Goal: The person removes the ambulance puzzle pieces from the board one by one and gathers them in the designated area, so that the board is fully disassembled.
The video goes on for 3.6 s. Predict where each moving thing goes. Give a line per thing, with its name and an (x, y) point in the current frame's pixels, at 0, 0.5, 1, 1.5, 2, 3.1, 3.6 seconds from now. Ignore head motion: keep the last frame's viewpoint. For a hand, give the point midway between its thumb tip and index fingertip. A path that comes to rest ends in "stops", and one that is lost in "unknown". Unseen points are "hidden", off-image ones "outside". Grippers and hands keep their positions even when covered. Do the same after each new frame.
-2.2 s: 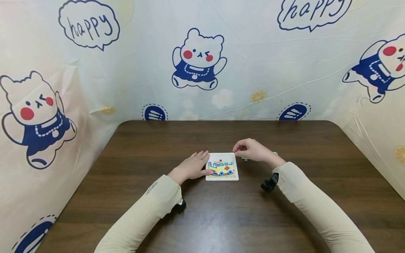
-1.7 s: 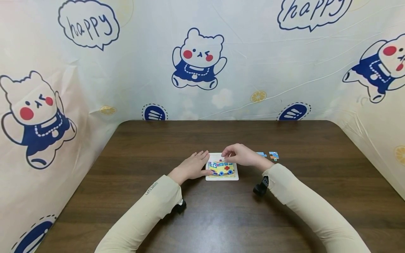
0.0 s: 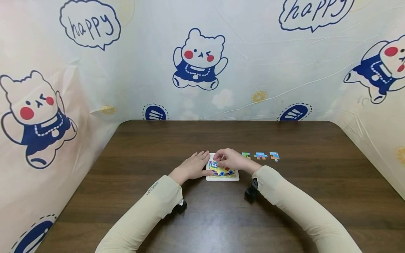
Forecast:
ambulance windshield puzzle piece: (214, 165) (214, 165) (216, 162) (222, 161) (228, 159) (243, 161) (248, 165)
right hand: (209, 163) (211, 162) (214, 160) (218, 158) (224, 156) (240, 158) (245, 161)

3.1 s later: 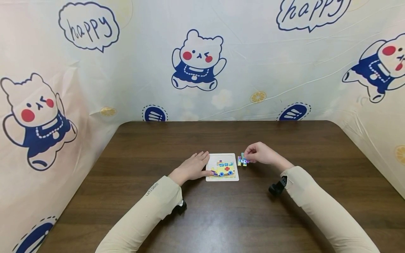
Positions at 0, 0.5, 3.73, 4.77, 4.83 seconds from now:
ambulance windshield puzzle piece: (242, 161) (247, 165) (248, 170) stops
right hand: (240, 158) (244, 162) (229, 156) (217, 164) (216, 164)

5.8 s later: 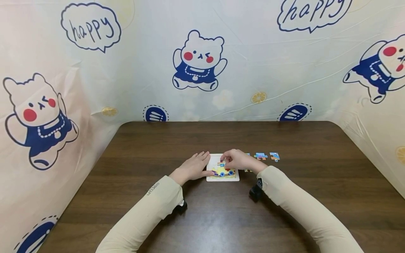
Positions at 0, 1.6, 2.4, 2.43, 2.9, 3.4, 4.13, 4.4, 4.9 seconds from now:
ambulance siren puzzle piece: (221, 166) (223, 165) (228, 163) (228, 163) (234, 161) (244, 161) (258, 165) (261, 168) (263, 168)
right hand: (217, 165) (218, 162) (223, 159) (224, 158) (230, 158) (240, 157) (253, 161) (257, 163) (259, 165)

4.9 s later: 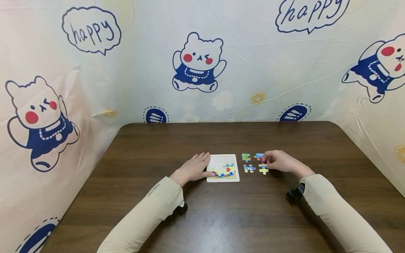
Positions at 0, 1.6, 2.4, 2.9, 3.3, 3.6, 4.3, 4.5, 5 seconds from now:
right hand: (259, 165) (254, 162) (238, 161) (231, 163) (227, 165) stops

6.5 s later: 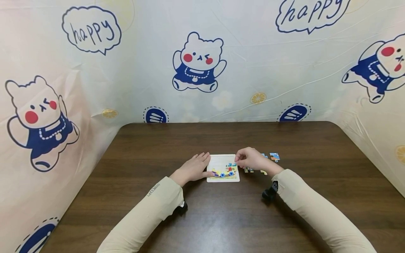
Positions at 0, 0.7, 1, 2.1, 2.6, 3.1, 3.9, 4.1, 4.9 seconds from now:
red cross puzzle piece: (232, 167) (241, 162) (245, 162) (259, 161) (268, 162) (275, 165) (279, 168) stops
right hand: (231, 164) (240, 160) (244, 159) (259, 158) (267, 159) (275, 162) (278, 165) (277, 164) (275, 162)

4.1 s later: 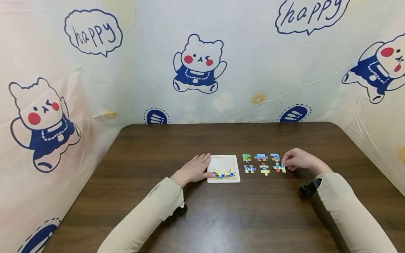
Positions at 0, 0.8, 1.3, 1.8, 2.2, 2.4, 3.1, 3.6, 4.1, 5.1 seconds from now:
right hand: (278, 165) (275, 163) (257, 161) (235, 165) (227, 167) (224, 168) (216, 171) (212, 173) stops

